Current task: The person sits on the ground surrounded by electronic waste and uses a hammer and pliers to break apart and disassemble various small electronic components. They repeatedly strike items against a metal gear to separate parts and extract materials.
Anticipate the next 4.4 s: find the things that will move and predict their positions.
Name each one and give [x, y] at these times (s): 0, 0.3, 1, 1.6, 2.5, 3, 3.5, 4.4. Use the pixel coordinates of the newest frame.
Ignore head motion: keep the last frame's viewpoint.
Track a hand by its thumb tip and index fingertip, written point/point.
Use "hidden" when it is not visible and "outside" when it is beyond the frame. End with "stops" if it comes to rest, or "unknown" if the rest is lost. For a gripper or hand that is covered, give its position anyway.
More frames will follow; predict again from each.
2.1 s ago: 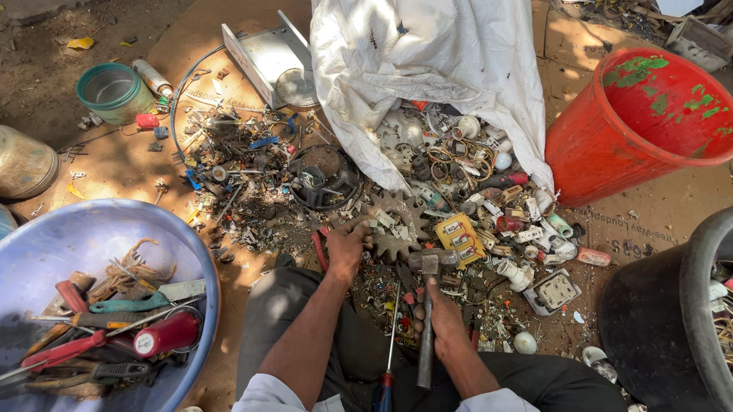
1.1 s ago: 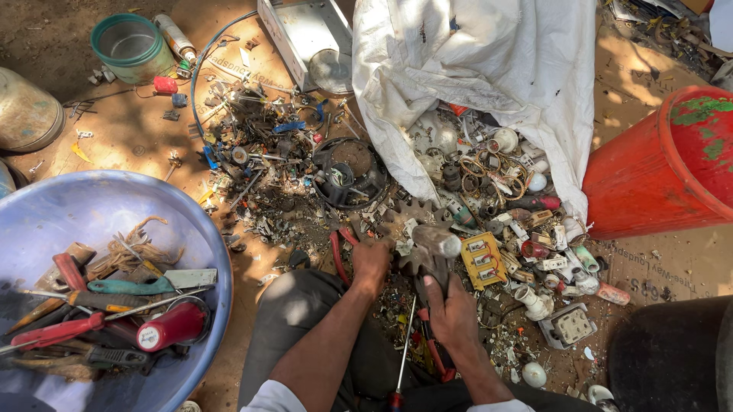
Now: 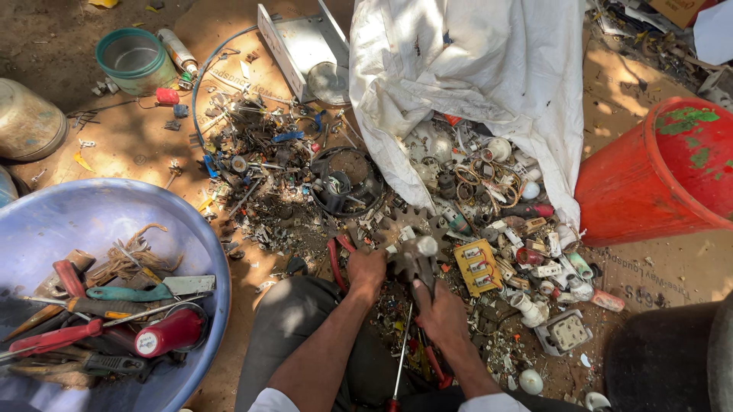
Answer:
small white plastic electrical component: [392, 248] [392, 248] [391, 249] [393, 255] [409, 233] stops
left hand: [383, 254]/[383, 262] [382, 256]/[383, 262] [381, 254]/[383, 261] [381, 257]/[394, 237] [379, 261]/[389, 249] [388, 257]/[392, 251] [390, 258]/[391, 247] [382, 260]/[386, 242]
right hand: [416, 281]/[422, 292] [415, 286]/[427, 287] [429, 289]/[433, 286] [428, 288]/[429, 300] [426, 287]/[435, 293] [428, 290]/[433, 289] [420, 282]/[431, 288] [419, 283]/[430, 291]

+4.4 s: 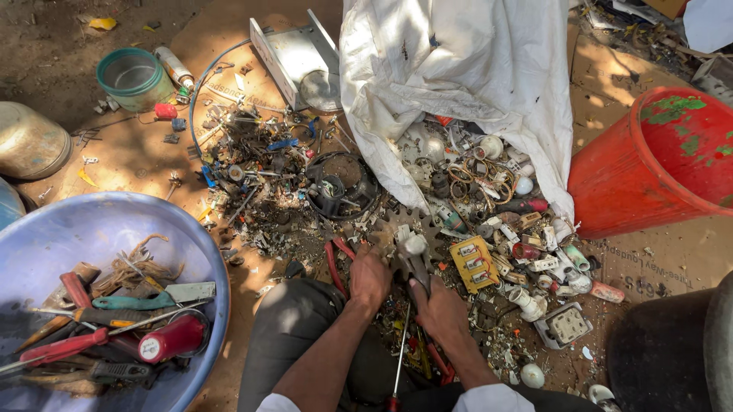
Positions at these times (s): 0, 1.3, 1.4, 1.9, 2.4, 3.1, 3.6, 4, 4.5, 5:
metal hammer: [418, 270] [424, 275] [422, 276] [422, 273] [429, 306] [406, 344] stops
small metal contact piece: hidden hidden hidden hidden hidden [415, 295] [374, 222] [359, 181] stops
left hand: [376, 261]/[380, 244] [380, 261]/[381, 255] [383, 259]/[385, 253] [386, 259]/[387, 254] [389, 250]/[386, 246] [413, 293]/[414, 290] [360, 245]/[363, 243] [362, 233]/[366, 232] stops
right hand: [413, 283]/[425, 290] [415, 283]/[424, 292] [415, 285]/[422, 292] [417, 285]/[428, 292] [426, 287]/[422, 300] [418, 300]/[418, 287] [372, 224]/[375, 212] [358, 182]/[359, 176] stops

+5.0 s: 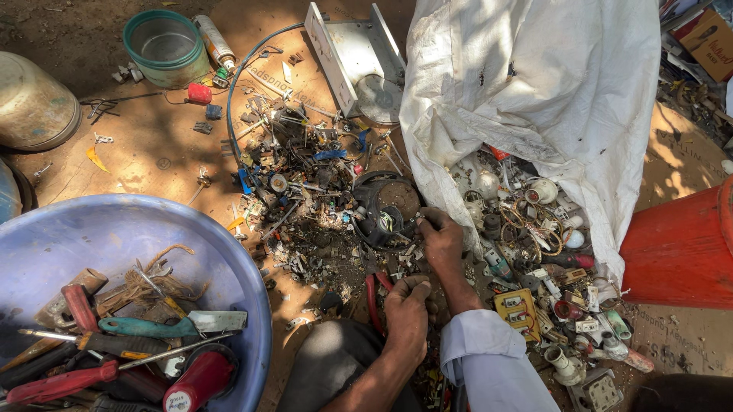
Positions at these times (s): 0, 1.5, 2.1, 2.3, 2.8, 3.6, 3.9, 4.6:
small metal contact piece: [419, 220] [470, 397] [401, 240] stops
left hand: [427, 284]/[430, 282] [462, 402]/[466, 402] [392, 307]/[387, 291] [393, 302]/[390, 290] [395, 301]/[395, 292] stops
right hand: [420, 220]/[422, 210] [481, 392]/[471, 389] [404, 244]/[407, 238] stops

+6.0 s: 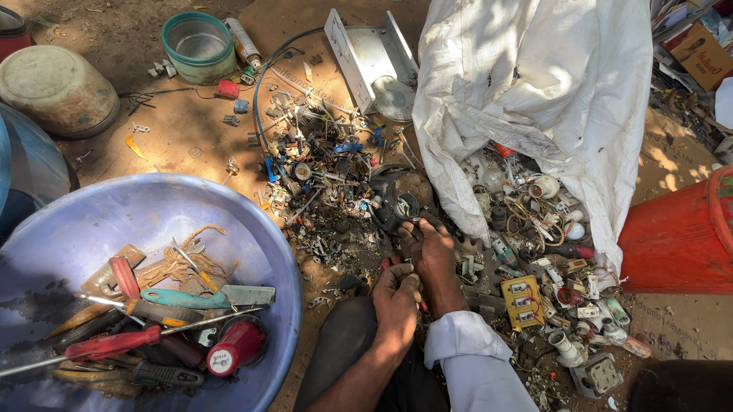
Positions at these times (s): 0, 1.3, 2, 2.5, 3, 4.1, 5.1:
small metal contact piece: [417, 224] [415, 232] [418, 235] [446, 290] [480, 358] outside outside
left hand: [414, 277]/[416, 269] [415, 277]/[414, 269] [412, 276]/[414, 270] [436, 312]/[445, 286] [469, 354]/[477, 344] [456, 328]/[457, 324] [455, 333]/[456, 325]
right hand: [424, 222]/[423, 216] [428, 218]/[413, 214] [431, 224]/[420, 223] [475, 346]/[470, 340] [486, 370]/[484, 359] outside/[562, 411] outside

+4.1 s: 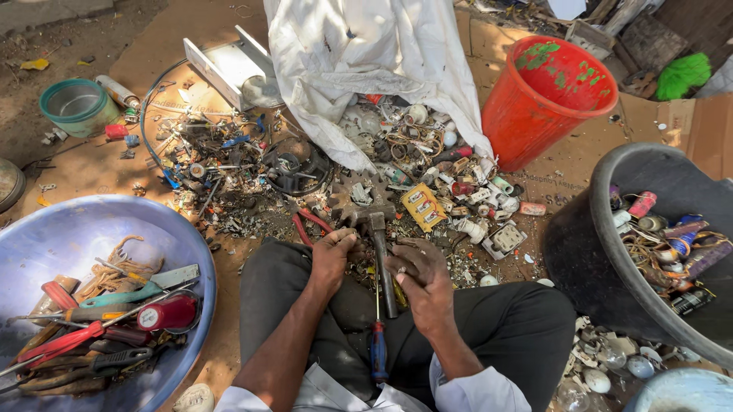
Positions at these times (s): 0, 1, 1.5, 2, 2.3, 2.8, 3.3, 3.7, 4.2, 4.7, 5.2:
metal hammer: [383, 261] [383, 261] [383, 261] [383, 261] [383, 261] [383, 261] [383, 261] [383, 261] [383, 261] [386, 249] [372, 203]
small white plastic electrical component: [362, 193] [362, 193] [362, 193] [362, 193] [362, 193] [362, 193] [362, 193] [362, 193] [363, 188] [343, 198] [345, 198]
small metal contact piece: [400, 272] [429, 298] [509, 318] hidden hidden hidden hidden hidden hidden hidden hidden
small metal contact piece: hidden hidden hidden hidden hidden [384, 241] [390, 257] hidden hidden hidden hidden
left hand: [352, 235]/[356, 233] [351, 238]/[354, 234] [359, 243]/[363, 236] [351, 232]/[356, 227] [341, 211]/[344, 210] [380, 239]/[383, 235] [385, 254]/[389, 251] [339, 205]/[341, 198] [353, 189]/[356, 179] [338, 197]/[331, 193] [347, 211]/[333, 198]
right hand: [401, 277]/[413, 245] [445, 300]/[432, 293] [524, 323]/[514, 318] [599, 359]/[612, 351] [399, 259]/[404, 246] [392, 246]/[389, 237] [397, 258]/[396, 252] [584, 313]/[597, 311] [532, 289]/[541, 280] [377, 236]/[376, 249] [367, 214]/[375, 204]

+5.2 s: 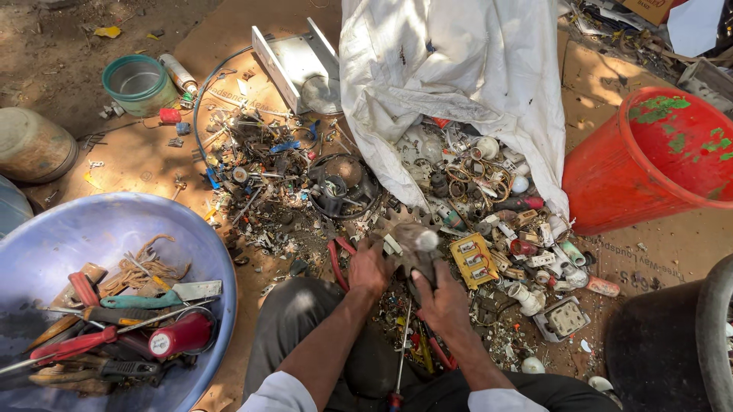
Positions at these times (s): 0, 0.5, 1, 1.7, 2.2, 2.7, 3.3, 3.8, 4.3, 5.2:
left hand: [392, 261]/[379, 242] [394, 258]/[380, 244] [383, 253]/[385, 241] [386, 258]/[385, 232] [370, 240]/[371, 230] [353, 227]/[375, 228] [354, 225]/[366, 229] [352, 226]/[375, 229] [354, 226]/[378, 229] [384, 253]/[387, 236]

